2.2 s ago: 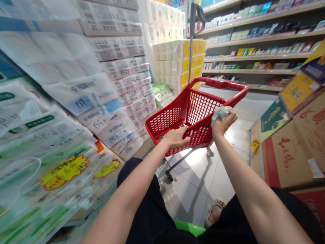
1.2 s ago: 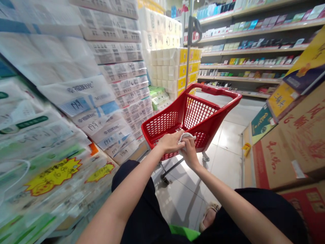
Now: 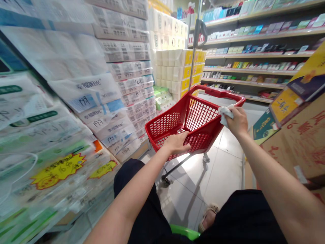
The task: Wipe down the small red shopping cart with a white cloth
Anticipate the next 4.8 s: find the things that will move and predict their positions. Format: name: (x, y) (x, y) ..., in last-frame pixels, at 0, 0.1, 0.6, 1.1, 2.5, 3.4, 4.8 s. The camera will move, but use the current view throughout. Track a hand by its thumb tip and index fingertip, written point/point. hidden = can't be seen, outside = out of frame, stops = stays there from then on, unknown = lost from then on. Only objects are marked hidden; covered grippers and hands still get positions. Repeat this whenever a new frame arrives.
white cloth: (225, 114) (219, 121) (213, 119) (190, 132) (189, 134) (186, 137) (174, 150)
left hand: (189, 145)/(190, 135) (189, 145)/(189, 135) (189, 144)/(189, 136) (189, 141)/(187, 135) (188, 132)/(186, 128) (175, 145)/(173, 143) (175, 153)/(171, 147)
right hand: (223, 115)/(224, 113) (216, 119)/(218, 117) (211, 120)/(212, 118) (190, 131)/(192, 131) (189, 136)/(187, 134) (190, 137)/(185, 131) (178, 151)/(172, 144)

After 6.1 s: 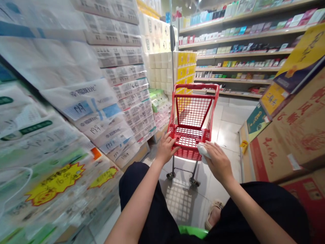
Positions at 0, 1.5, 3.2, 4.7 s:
white cloth: (203, 150) (206, 151) (190, 151) (187, 155)
left hand: (179, 147)/(177, 145) (184, 153)/(181, 150) (189, 158)/(182, 140) (186, 155)/(191, 152)
right hand: (205, 154)/(201, 144) (207, 149)/(201, 143) (194, 143)/(188, 137) (203, 148)/(203, 151)

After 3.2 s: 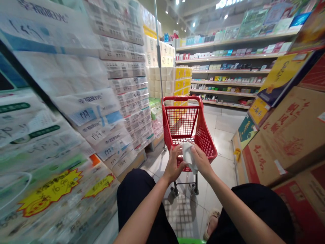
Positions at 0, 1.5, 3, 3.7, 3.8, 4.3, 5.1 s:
small red shopping cart: (187, 133) (188, 135) (188, 134) (189, 134) (187, 134) (181, 136) (181, 136)
white cloth: (189, 155) (186, 160) (194, 158) (203, 156) (202, 154) (182, 142) (193, 145)
left hand: (188, 162)/(181, 146) (185, 160)/(189, 157) (193, 162)/(197, 158) (203, 159)/(205, 153) (202, 157)/(203, 152) (184, 144)/(185, 139) (193, 149)/(195, 144)
right hand: (193, 148)/(187, 143) (200, 153)/(200, 157) (212, 149)/(211, 156) (208, 154)/(207, 160) (209, 154)/(209, 160) (205, 152)/(206, 157) (202, 155)/(208, 156)

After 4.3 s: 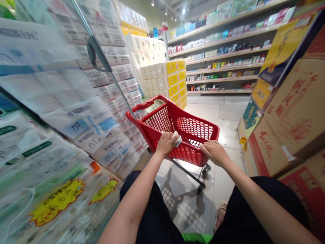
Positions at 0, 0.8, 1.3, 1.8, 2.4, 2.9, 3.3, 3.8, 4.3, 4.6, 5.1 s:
white cloth: (177, 140) (188, 142) (191, 143) (163, 132) (191, 142) (182, 136) (187, 137) (178, 134) (162, 130) (182, 134) (160, 130)
left hand: (179, 142)/(179, 137) (188, 146)/(190, 141) (203, 152)/(200, 144) (164, 136)/(166, 130) (188, 149)/(195, 142) (183, 139)/(186, 135) (185, 141)/(191, 136) (184, 142)/(187, 134) (162, 137)/(168, 129) (187, 145)/(190, 135) (163, 139)/(168, 131)
right hand: (200, 147)/(203, 153) (198, 151)/(204, 152) (201, 150)/(202, 151) (198, 149)/(206, 151) (200, 150)/(205, 151) (199, 145)/(202, 142) (196, 144)/(199, 141) (194, 144)/(197, 141) (196, 143)/(200, 140) (192, 144)/(196, 141) (190, 144)/(195, 141)

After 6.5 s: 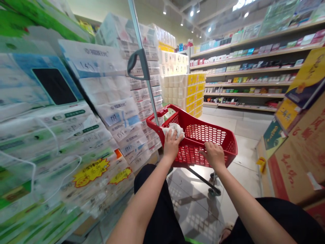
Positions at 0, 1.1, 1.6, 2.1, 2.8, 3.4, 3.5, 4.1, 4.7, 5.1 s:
small red shopping cart: (191, 138) (186, 137) (184, 136) (184, 136) (182, 136) (183, 136) (185, 137) (185, 137) (188, 138) (195, 139)
white cloth: (174, 131) (179, 135) (188, 138) (190, 138) (184, 138) (196, 145) (197, 146) (205, 149) (192, 146) (205, 154)
left hand: (177, 141)/(183, 134) (177, 142)/(184, 135) (190, 150)/(196, 141) (195, 152)/(199, 141) (189, 152)/(193, 140) (194, 160)/(203, 147) (194, 160)/(202, 148) (209, 170)/(215, 155) (197, 165)/(201, 149) (203, 171)/(212, 159)
right hand: (202, 149)/(206, 147) (197, 149)/(199, 146) (197, 148)/(198, 145) (209, 154)/(213, 153) (203, 153)/(206, 152) (205, 157)/(206, 155) (206, 158)/(206, 156) (214, 161)/(215, 161) (208, 167)/(215, 167) (209, 168)/(215, 169)

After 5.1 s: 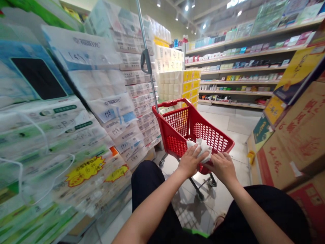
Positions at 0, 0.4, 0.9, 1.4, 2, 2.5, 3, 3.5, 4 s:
small red shopping cart: (191, 135) (195, 132) (199, 131) (198, 129) (197, 130) (195, 131) (195, 132) (192, 131) (191, 131)
white cloth: (201, 148) (194, 141) (190, 140) (191, 144) (194, 147) (197, 158) (207, 155) (206, 155) (200, 153)
left hand: (199, 164)/(208, 153) (197, 160)/(202, 146) (190, 150)/(196, 143) (199, 163)/(200, 147) (202, 167)/(202, 148) (183, 144)/(192, 138) (194, 155)/(200, 142) (190, 154)/(197, 144) (194, 156)/(198, 145)
right hand: (205, 161)/(211, 162) (201, 155)/(204, 156) (206, 155)/(211, 152) (203, 153)/(207, 152) (205, 147)/(202, 138) (194, 155)/(196, 150) (206, 149)/(208, 146) (209, 154)/(206, 151) (200, 158)/(199, 148)

